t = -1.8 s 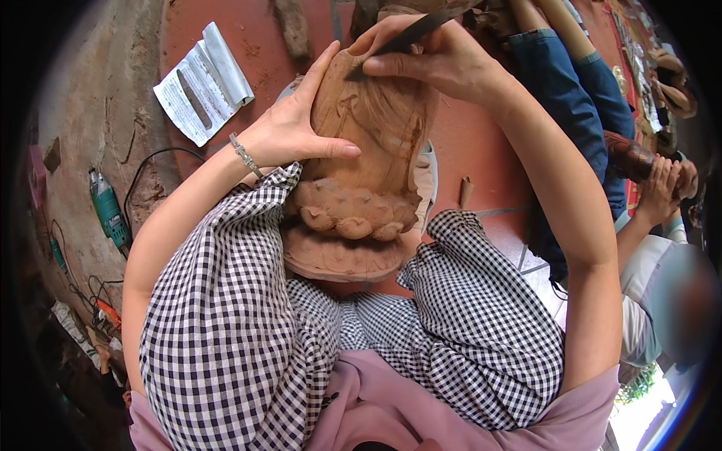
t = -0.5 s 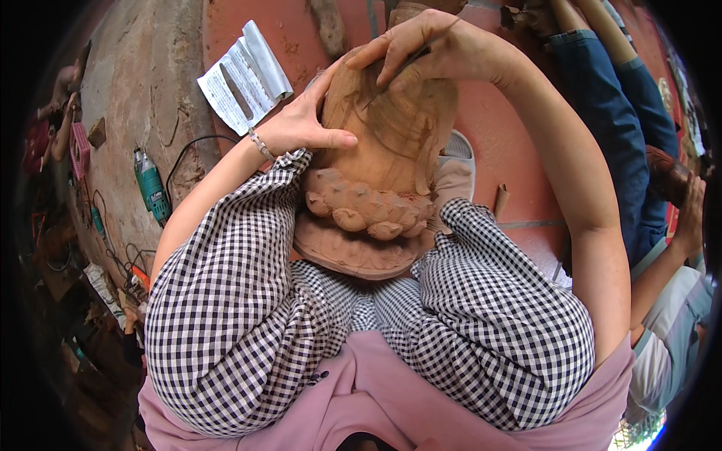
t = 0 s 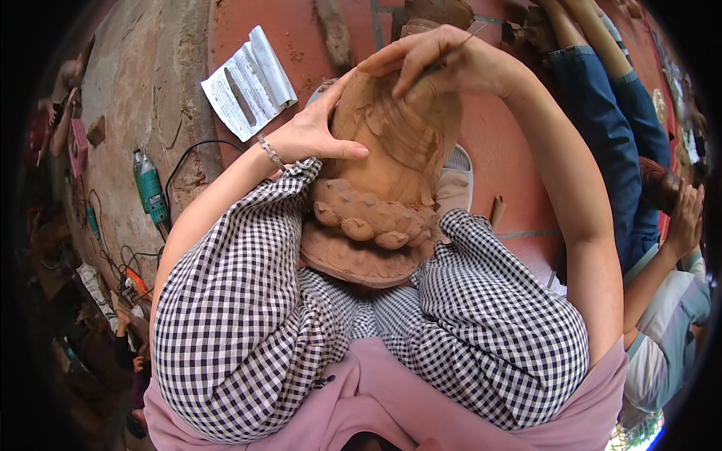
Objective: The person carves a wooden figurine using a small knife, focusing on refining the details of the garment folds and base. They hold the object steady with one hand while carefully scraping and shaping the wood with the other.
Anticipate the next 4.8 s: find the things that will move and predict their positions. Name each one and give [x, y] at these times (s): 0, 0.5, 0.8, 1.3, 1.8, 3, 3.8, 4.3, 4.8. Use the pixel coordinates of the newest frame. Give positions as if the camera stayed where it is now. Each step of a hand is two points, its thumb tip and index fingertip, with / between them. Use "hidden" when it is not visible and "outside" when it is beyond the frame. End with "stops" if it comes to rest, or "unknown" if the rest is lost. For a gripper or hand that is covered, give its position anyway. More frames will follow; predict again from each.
flat steel carving knife: [426, 70] [436, 67] [433, 96] [514, 93] [455, 162] [459, 186] [461, 193] [465, 196] [460, 141]
right hand: [411, 105]/[394, 97] [416, 109]/[402, 98] [422, 124]/[405, 113] [467, 86]/[468, 68] [415, 136]/[425, 129] [422, 161]/[429, 158] [428, 170]/[433, 167] [423, 174]/[432, 163] [414, 156]/[419, 147]

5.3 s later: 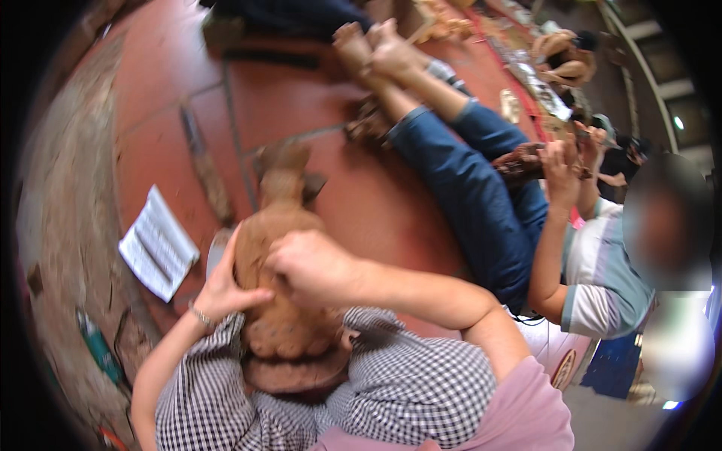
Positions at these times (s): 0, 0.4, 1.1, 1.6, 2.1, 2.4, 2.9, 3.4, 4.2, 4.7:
flat steel carving knife: hidden hidden hidden [262, 261] [264, 258] [264, 264] [257, 250] [256, 266] [371, 204] [366, 237]
left hand: [271, 299]/[241, 222] [269, 298]/[240, 222] [266, 296]/[240, 223] [265, 298]/[238, 224] [262, 295]/[241, 224] [264, 295]/[242, 221] [263, 296]/[237, 224] [259, 296]/[232, 227] [266, 290]/[235, 218] [294, 273]/[251, 187]
right hand: [284, 286]/[282, 276] [277, 284]/[279, 271] [274, 285]/[273, 269] [275, 279]/[276, 266] [274, 277]/[282, 266] [273, 278]/[274, 264] [271, 275]/[277, 262] [268, 278]/[270, 263] [323, 219]/[325, 220] [320, 240]/[326, 229]

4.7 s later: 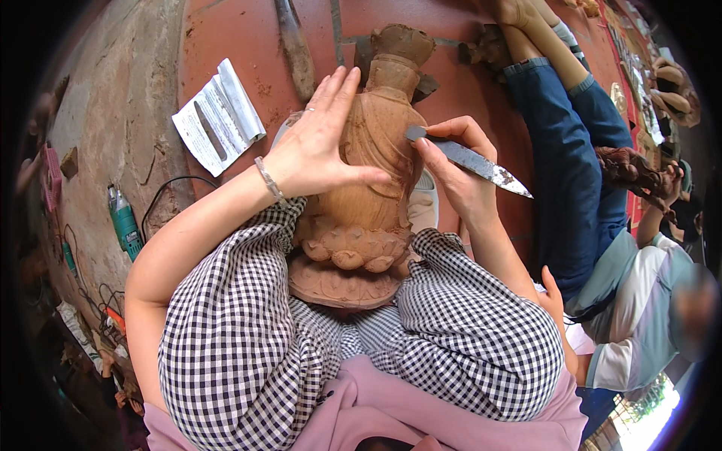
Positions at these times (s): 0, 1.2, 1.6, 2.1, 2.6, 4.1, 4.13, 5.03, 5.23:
flat steel carving knife: [468, 160] [440, 178] [442, 173] [448, 182] [468, 171] [480, 105] [479, 105] [462, 86] [463, 102]
right hand: [418, 146]/[426, 136] [401, 151]/[411, 149] [403, 150]/[410, 146] [413, 158]/[419, 153] [428, 153]/[429, 152] [428, 105]/[425, 110] [428, 105]/[426, 110] [418, 95]/[414, 102] [407, 107]/[410, 114]

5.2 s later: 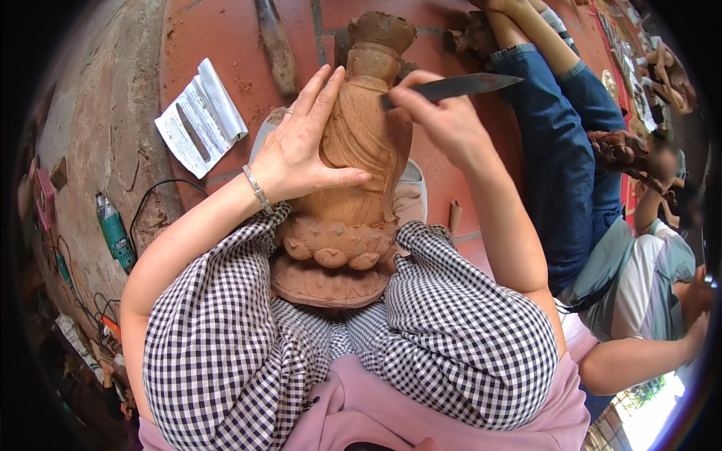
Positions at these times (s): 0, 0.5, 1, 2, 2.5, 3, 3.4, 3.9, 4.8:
carved wooden figurine: [353, 167] [355, 167] [357, 167] [355, 165] [353, 165] [352, 166] [347, 165] [349, 166] [336, 163]
flat steel carving knife: [451, 88] [458, 91] [467, 97] [455, 85] [441, 75] [448, 85] [479, 121] [465, 124] [380, 3]
left hand: [358, 177]/[337, 68] [363, 180]/[340, 69] [363, 177]/[342, 68] [358, 181]/[337, 68] [360, 180]/[338, 68] [359, 176]/[330, 65] [286, 91]/[305, 99] [313, 110]/[317, 98] outside
right hand: [392, 95]/[396, 103] [400, 100]/[399, 101] [407, 100]/[405, 102] [400, 105]/[404, 107] [382, 103]/[393, 102] [388, 101]/[395, 99] [435, 107]/[439, 109] [425, 104]/[425, 98] [361, 43]/[368, 28]

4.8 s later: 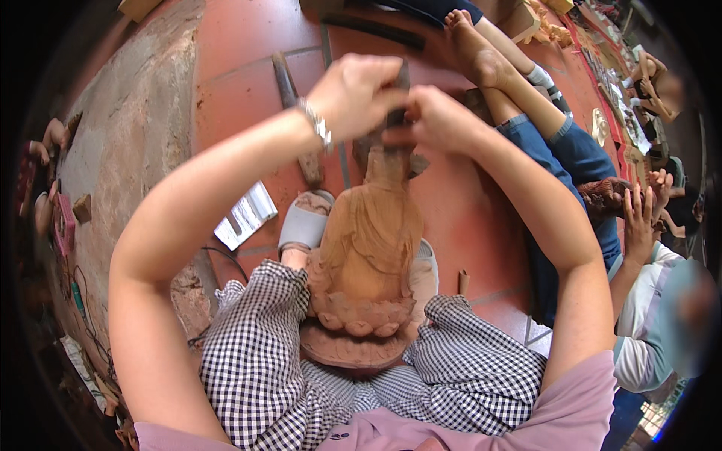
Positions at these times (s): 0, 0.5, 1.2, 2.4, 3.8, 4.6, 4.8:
flat steel carving knife: [399, 101] [397, 122] [373, 124] [398, 103] [465, 105] [466, 88] [468, 116]
left hand: [402, 98]/[390, 92] [397, 123]/[395, 113] [371, 90]/[355, 100] [396, 77]/[375, 81] [462, 119]/[445, 109] [463, 107]/[449, 101] [464, 132]/[448, 122]
right hand: [385, 140]/[389, 125] [391, 155]/[385, 135] [382, 141]/[380, 131] [379, 131]/[380, 115] [409, 150]/[409, 133] [420, 146]/[418, 124] [418, 149]/[409, 129]

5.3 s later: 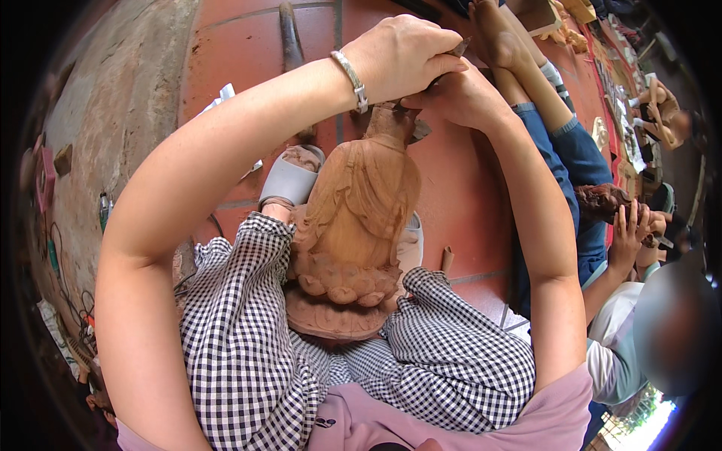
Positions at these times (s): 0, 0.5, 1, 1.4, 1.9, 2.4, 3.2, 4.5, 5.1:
flat steel carving knife: [444, 68] [428, 105] [476, 122] [463, 108] [457, 124] [461, 102] [465, 100] [444, 159] [399, 138]
left hand: [458, 67]/[445, 58] [451, 93]/[433, 80] [435, 97]/[426, 83] [397, 166]/[395, 66] [393, 167]/[385, 68] [384, 160]/[393, 63] [388, 156]/[369, 65] [410, 179]/[431, 117] [373, 195]/[394, 174]
right hand: [411, 107]/[413, 87] [402, 119]/[408, 92] [437, 131]/[444, 126] [426, 123]/[429, 116] [413, 140]/[416, 127] [418, 124]/[428, 116] [421, 109]/[428, 107] [420, 139]/[430, 128] [392, 170]/[390, 144]

